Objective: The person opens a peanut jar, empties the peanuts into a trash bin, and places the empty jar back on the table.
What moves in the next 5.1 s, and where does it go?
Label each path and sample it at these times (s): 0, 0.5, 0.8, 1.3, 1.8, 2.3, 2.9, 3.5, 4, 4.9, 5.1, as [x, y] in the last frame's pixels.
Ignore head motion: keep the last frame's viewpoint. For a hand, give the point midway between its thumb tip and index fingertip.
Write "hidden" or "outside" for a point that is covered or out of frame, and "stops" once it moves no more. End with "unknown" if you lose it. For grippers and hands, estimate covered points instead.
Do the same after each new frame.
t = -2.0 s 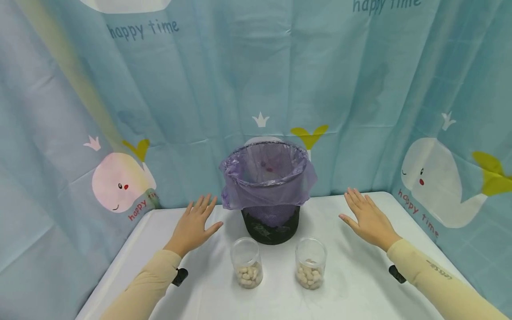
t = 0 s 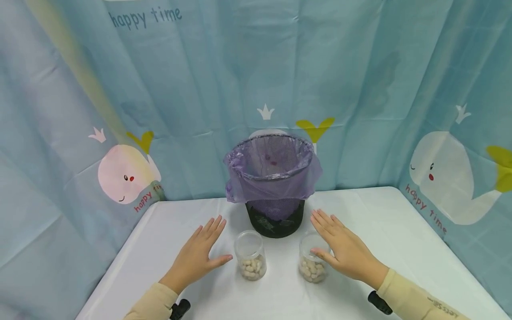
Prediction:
clear plastic peanut jar: [251, 257] [251, 257] [251, 257] [251, 257] [251, 257] [251, 257] [250, 256] [249, 256] [249, 254] [250, 249] [252, 246]
left hand: [222, 241] [228, 249] [230, 249] [233, 253] [239, 257] [240, 256] [242, 256] [244, 257] [246, 256] [247, 254] [248, 250]
right hand: [308, 235] [289, 242] [278, 243] [265, 245] [254, 249] [249, 247] [247, 245] [244, 245] [243, 245] [247, 240] [249, 238]

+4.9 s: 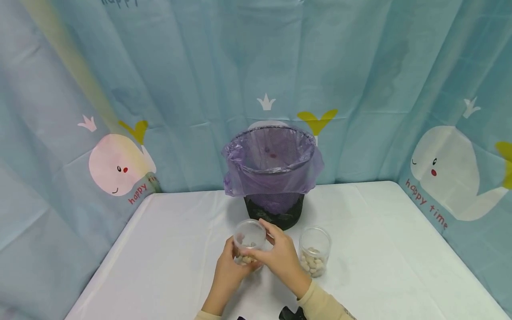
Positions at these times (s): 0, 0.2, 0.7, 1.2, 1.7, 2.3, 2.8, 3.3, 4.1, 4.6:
clear plastic peanut jar: [249, 245] [251, 242] [256, 241] [261, 241] stops
clear round jar lid: [250, 234] [252, 231] [262, 230] [270, 232] [274, 234] stops
left hand: [246, 249] [246, 246] [251, 246] stops
right hand: [246, 237] [249, 234] [261, 232] [269, 234] [266, 233] [266, 236] stops

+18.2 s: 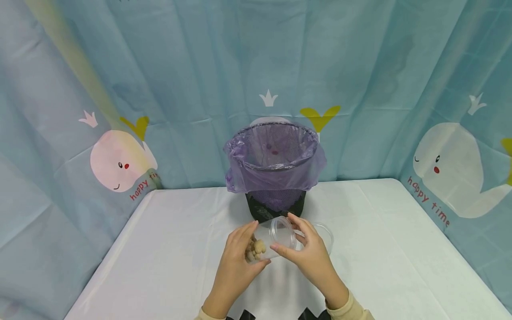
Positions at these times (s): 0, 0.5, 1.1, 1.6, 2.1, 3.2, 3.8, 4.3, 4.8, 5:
clear plastic peanut jar: [267, 241] [264, 240] [253, 236] [237, 233] [230, 229] [224, 226] stops
clear round jar lid: [283, 234] [285, 233] [287, 232] [278, 237] [268, 243] [267, 252] [268, 255] [269, 258] stops
left hand: [259, 245] [257, 244] [245, 241] [229, 237] [222, 231] [216, 229] stops
right hand: [275, 229] [276, 230] [277, 229] [266, 237] [255, 242] [256, 252] [259, 256] [259, 259] stops

